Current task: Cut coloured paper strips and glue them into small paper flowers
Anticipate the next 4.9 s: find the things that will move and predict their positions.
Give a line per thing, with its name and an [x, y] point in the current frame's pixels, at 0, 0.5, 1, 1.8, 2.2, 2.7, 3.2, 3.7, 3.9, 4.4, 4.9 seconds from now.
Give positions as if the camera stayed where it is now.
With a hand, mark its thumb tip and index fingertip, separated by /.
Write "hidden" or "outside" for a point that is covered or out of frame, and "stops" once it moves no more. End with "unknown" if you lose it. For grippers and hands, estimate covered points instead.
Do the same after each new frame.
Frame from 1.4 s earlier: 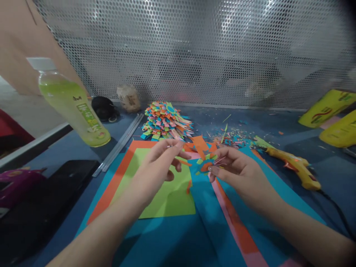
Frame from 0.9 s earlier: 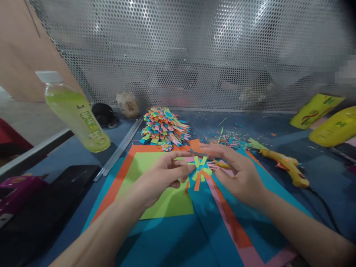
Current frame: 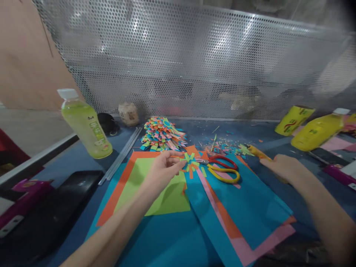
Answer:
yellow hot glue gun: [267, 159] [235, 151] [229, 153] [226, 154] [227, 153] [227, 153] [232, 151] [264, 148] [265, 156] [266, 164] [266, 164]
right hand: [260, 155]/[275, 167] [233, 164]/[242, 157] [234, 169]/[235, 155] [233, 169]/[234, 154] [234, 168]/[235, 156] [235, 169]/[235, 155] [237, 164]/[243, 155] [260, 153]/[271, 152] [262, 155]/[274, 161] [215, 169]/[206, 164] [217, 160]/[208, 146]

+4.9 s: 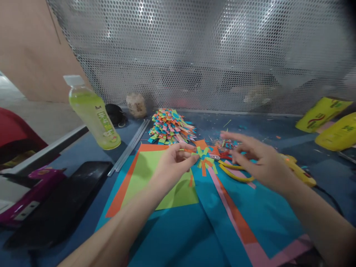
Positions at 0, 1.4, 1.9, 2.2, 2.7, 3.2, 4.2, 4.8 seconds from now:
small multicoloured paper flower: [204, 159] [221, 162] [218, 164] [219, 164] [219, 164] [219, 164] [220, 164] [221, 174]
left hand: [201, 155]/[196, 150] [222, 178]/[215, 154] [219, 174]/[214, 155] [219, 175]/[213, 155] [220, 174]/[214, 154] [220, 175]/[214, 156] [221, 175]/[216, 155] [211, 175]/[223, 163]
right hand: [233, 157]/[223, 140] [226, 165]/[235, 174] [223, 170]/[231, 177] [224, 170]/[232, 177] [224, 169]/[232, 177] [224, 167]/[231, 176] [224, 168]/[232, 176] [224, 170]/[235, 182]

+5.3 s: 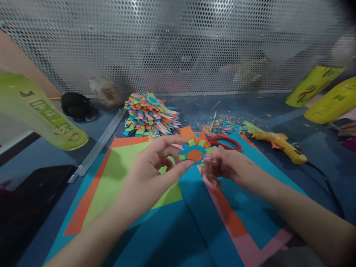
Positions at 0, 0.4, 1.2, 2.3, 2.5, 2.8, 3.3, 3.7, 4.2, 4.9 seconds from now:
small multicoloured paper flower: [195, 154] [202, 161] [196, 181] [197, 181] [197, 181] [197, 180] [197, 180] [197, 169] [188, 158] [204, 176]
left hand: [192, 162]/[189, 146] [191, 158]/[188, 141] [196, 167]/[195, 150] [196, 167]/[194, 150] [196, 168]/[195, 151] [195, 166]/[193, 149] [196, 167]/[194, 151] [201, 177]/[195, 152] [191, 165]/[182, 149] [204, 183]/[202, 161]
right hand: [213, 149]/[207, 175] [202, 172]/[211, 171] [200, 188]/[200, 189] [200, 187]/[197, 188] [201, 188]/[199, 188] [200, 185]/[200, 188] [201, 185]/[199, 185] [199, 178]/[203, 181] [248, 124]/[231, 124] [257, 235]/[226, 214]

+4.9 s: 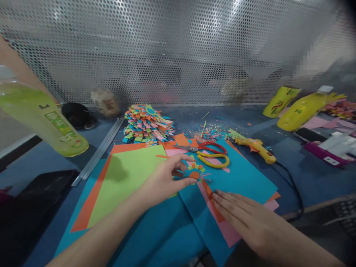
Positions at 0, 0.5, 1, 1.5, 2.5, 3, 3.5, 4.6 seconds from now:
small multicoloured paper flower: [195, 174] [192, 171] [193, 170] [199, 173] [195, 170] [195, 169] [187, 169] [184, 185]
left hand: [195, 180]/[194, 162] [194, 176]/[191, 160] [196, 175]/[192, 159] [202, 178]/[202, 163] [200, 175]/[196, 160] [199, 175]/[195, 160] [192, 172]/[194, 158] [179, 156]/[175, 142]
right hand: [236, 217]/[214, 205] [249, 190]/[236, 175] [221, 195]/[213, 202] [234, 228]/[213, 214] [227, 209]/[213, 204] [235, 212]/[218, 208] [254, 167]/[248, 170] [192, 166]/[186, 162]

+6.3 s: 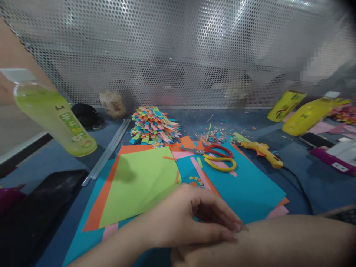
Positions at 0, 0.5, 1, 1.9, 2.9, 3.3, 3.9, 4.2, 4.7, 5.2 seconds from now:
small multicoloured paper flower: [195, 182] [195, 182] [195, 182] [195, 182] [195, 182] [196, 192] [197, 189] stops
left hand: [236, 244]/[244, 232] [221, 197]/[219, 174] [187, 157]/[181, 150] [198, 168]/[210, 152] [198, 190]/[198, 174] [194, 186]/[201, 173] [195, 184]/[201, 172] stops

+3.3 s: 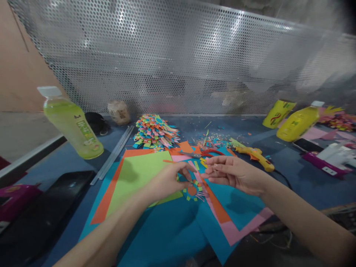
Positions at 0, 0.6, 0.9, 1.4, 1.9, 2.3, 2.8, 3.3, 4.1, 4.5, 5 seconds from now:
small multicoloured paper flower: [192, 191] [193, 188] [193, 188] [193, 188] [193, 188] [193, 188] [193, 187] [193, 187] [193, 187] [195, 178] [188, 164]
left hand: [191, 185]/[197, 174] [191, 183]/[197, 173] [192, 183]/[197, 173] [193, 182]/[197, 173] [192, 182]/[196, 173] [193, 182]/[196, 174] [194, 182]/[196, 174] [193, 182]/[196, 173] [194, 182]/[196, 173] [195, 171]/[193, 164] [187, 159]/[182, 151]
right hand: [212, 167]/[208, 163] [221, 180]/[219, 171] [226, 185]/[222, 176] [223, 188]/[218, 176] [231, 184]/[224, 171] [226, 184]/[221, 172] [227, 184]/[222, 173] [236, 195]/[223, 179] [237, 220]/[230, 219] outside [196, 173]/[196, 164]

